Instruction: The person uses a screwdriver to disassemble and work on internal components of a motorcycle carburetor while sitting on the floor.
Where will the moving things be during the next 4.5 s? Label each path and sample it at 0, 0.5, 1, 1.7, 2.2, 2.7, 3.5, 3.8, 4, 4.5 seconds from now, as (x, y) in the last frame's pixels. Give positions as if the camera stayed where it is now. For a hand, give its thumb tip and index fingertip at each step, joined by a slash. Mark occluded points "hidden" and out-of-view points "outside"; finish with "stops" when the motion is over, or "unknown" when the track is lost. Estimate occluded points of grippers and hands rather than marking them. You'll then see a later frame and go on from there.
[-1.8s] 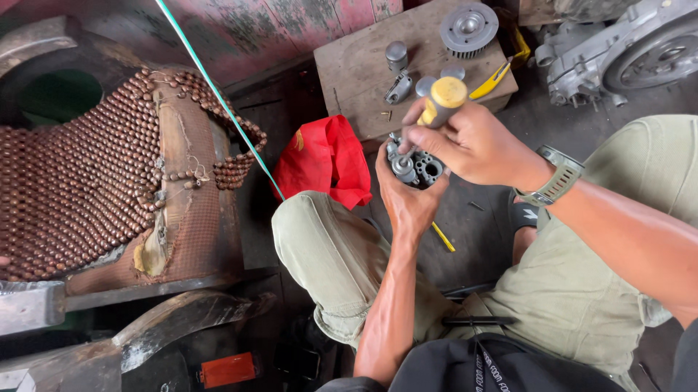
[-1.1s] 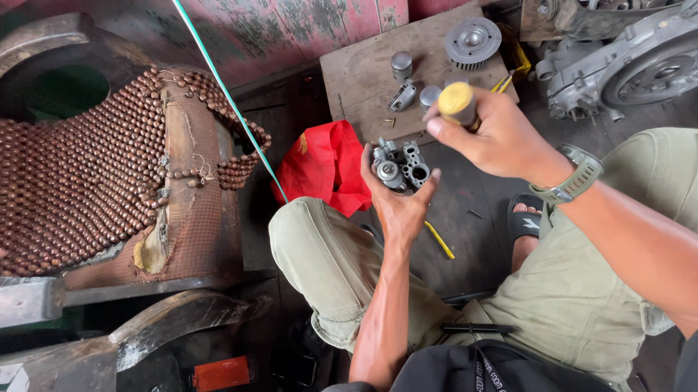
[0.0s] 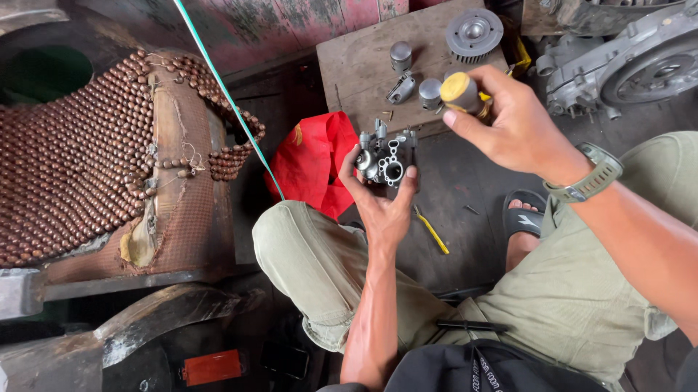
grey metal carburetor: (384, 159) (401, 176) (405, 170) (396, 178) (395, 183) (396, 183) (404, 179) (407, 179) (408, 179) (400, 178)
yellow-handled screwdriver: (465, 96) (470, 111) (479, 134) (454, 156) (441, 201) (453, 206) stops
left hand: (411, 170)/(360, 148) (424, 201)/(377, 172) (444, 200)/(367, 152) (359, 169)/(370, 144) (355, 173)/(377, 149) (359, 174)/(384, 153) (377, 174)/(385, 155) (389, 177)/(390, 158) (406, 181)/(389, 157) (411, 172)/(395, 158)
right hand: (448, 116)/(453, 92) (453, 132)/(464, 118) (441, 147)/(451, 129) (447, 167)/(457, 162) (438, 214)/(446, 202) (424, 118)/(422, 130) (420, 147)/(421, 147) (428, 152)/(425, 156) (432, 145)/(422, 155) (415, 155)/(416, 163)

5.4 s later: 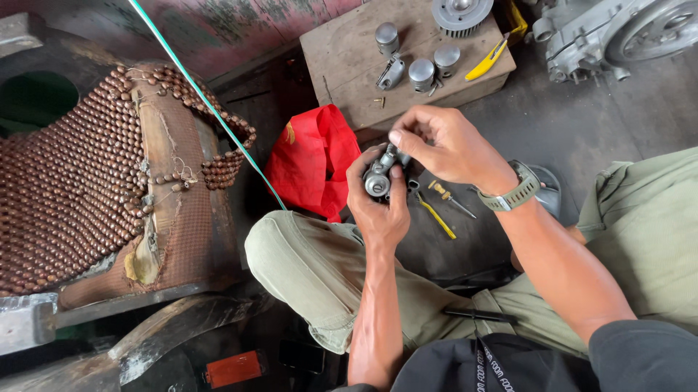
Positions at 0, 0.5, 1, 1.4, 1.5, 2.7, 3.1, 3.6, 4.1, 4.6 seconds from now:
grey metal carburetor: (384, 174) (392, 167) (392, 165) (395, 164) (396, 164) (412, 121) (408, 130) (379, 172) stops
left hand: (395, 165)/(376, 154) (401, 181)/(366, 154) (367, 172)/(368, 151) (367, 173)/(372, 146) (372, 174)/(371, 148) (386, 169)/(391, 170) (366, 165)/(376, 152) (333, 165)/(380, 146) (331, 187)/(358, 148) (339, 191)/(364, 156)
right hand: (396, 139)/(393, 142) (389, 143)/(375, 138) (391, 135)/(379, 132) (394, 132)/(382, 129) (396, 133)/(383, 128) (434, 80)/(425, 86) (422, 89)/(412, 90) (385, 130)/(373, 122) (407, 123)/(399, 128) (408, 125)/(408, 128)

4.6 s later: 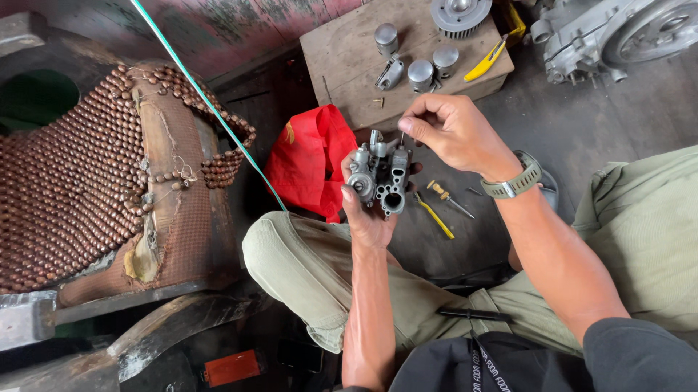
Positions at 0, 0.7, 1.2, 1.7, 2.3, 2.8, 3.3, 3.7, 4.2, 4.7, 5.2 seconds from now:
grey metal carburetor: (378, 174) (382, 176) (387, 179) (394, 179) (385, 176) stops
left hand: (337, 189)/(362, 154) (342, 188)/(365, 157) (351, 190)/(372, 159) (362, 188)/(378, 160) (344, 183)/(371, 156) stops
right hand: (405, 123)/(406, 127) (402, 126)/(397, 127) (410, 140)/(400, 135) (419, 139)/(413, 141) (409, 129)/(406, 137) (409, 137)/(408, 133) (401, 138)/(399, 141) (403, 130)/(402, 135) (395, 130)/(396, 142) (403, 122)/(415, 133) (399, 133)/(405, 140)

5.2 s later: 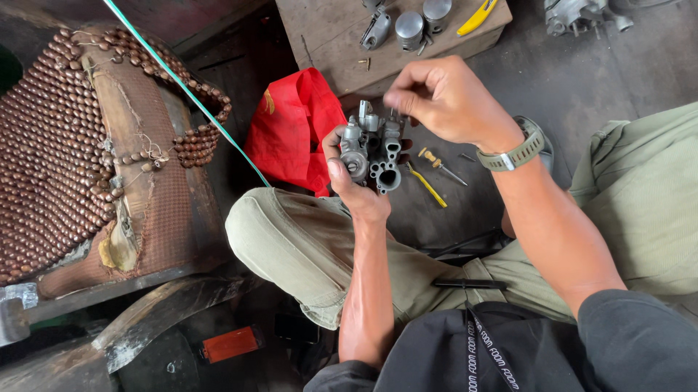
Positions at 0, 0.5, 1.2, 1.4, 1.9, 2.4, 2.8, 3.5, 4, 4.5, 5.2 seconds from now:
grey metal carburetor: (372, 149) (371, 149) (369, 150) (370, 151) (370, 151) (370, 152) (370, 153) (370, 153) (356, 153) (337, 155) (319, 156)
left hand: (332, 160)/(352, 130) (333, 161)/(352, 131) (332, 163)/(351, 131) (332, 161)/(351, 131) (332, 162)/(350, 132) (331, 163)/(352, 131) (330, 166)/(350, 132) (331, 165)/(351, 132) (309, 164)/(341, 128) (292, 169)/(322, 128) (277, 176)/(308, 135)
right hand: (386, 99)/(394, 106) (385, 106)/(393, 113) (386, 92)/(399, 102) (388, 84)/(399, 95) (383, 99)/(389, 108) (385, 94)/(393, 103) (384, 106)/(390, 112) (385, 103)/(393, 109) (417, 46)/(418, 66) (389, 51)/(380, 50) (368, 63)/(371, 56)

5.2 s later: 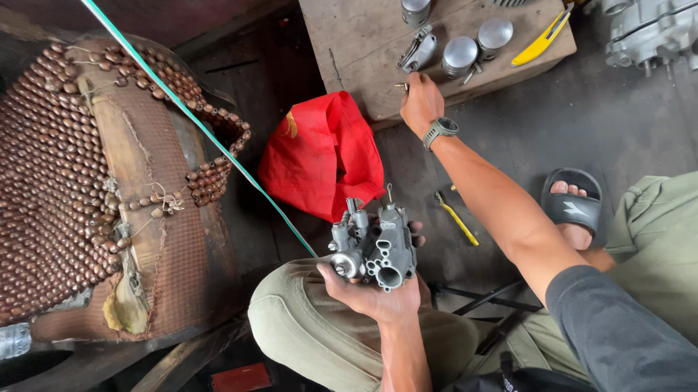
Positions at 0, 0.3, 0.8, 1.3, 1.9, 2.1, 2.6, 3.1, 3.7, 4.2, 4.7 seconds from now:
grey metal carburetor: (373, 246) (372, 247) (373, 244) (374, 241) (390, 240) (413, 250) (466, 266) (470, 285) (468, 295) stops
small brass jet: (406, 87) (407, 90) hidden hidden (430, 102) (459, 140) (491, 234) (478, 254) (464, 260) stops
slender brass jet tube: (398, 85) (398, 85) (390, 87) (404, 88) (433, 90) (465, 122) (501, 216) (488, 235) (483, 239) (513, 241) (496, 237)
left hand: (324, 269)/(359, 216) (321, 265)/(363, 214) (321, 265)/(364, 215) (323, 261)/(364, 205) (337, 253)/(362, 214) (373, 256)/(371, 216) (475, 260)/(441, 229) (486, 272)/(454, 249) (471, 275)/(460, 263) (468, 277)/(459, 261) (465, 278)/(461, 264)
right hand: (406, 94)/(410, 87) (413, 98)/(417, 88) (397, 97)/(399, 91) (400, 101)/(402, 87) (433, 108)/(423, 95) (465, 145)/(452, 133) (504, 245)/(492, 225) (489, 263)/(481, 251) (489, 262)/(472, 242) (516, 224)/(499, 240) (507, 251)/(487, 234)

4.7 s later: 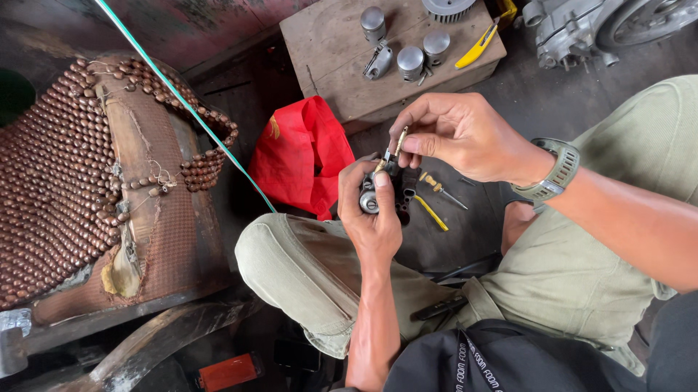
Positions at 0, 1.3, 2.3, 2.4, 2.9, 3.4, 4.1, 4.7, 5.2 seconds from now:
grey metal carburetor: (384, 191) (386, 191) (382, 167) (381, 167) (372, 169) (363, 166) (362, 167) (351, 171) (337, 185)
slender brass jet tube: (400, 142) (400, 142) (416, 126) (409, 141) hidden hidden (389, 184) (399, 199) hidden
left hand: (379, 174)/(377, 166) (387, 173)/(380, 163) (357, 172)/(365, 150) (355, 174)/(365, 151) (348, 176)/(351, 165) (355, 176)/(350, 159) (345, 176)/(343, 163) (319, 182)/(337, 155) (297, 199)/(310, 175)
right hand: (403, 145)/(389, 134) (400, 154)/(389, 139) (423, 138)/(409, 119) (420, 144)/(404, 137) (407, 168)/(394, 168) (403, 175)/(385, 175) (400, 176)/(392, 177) (418, 114)/(414, 114) (384, 203)/(376, 191)

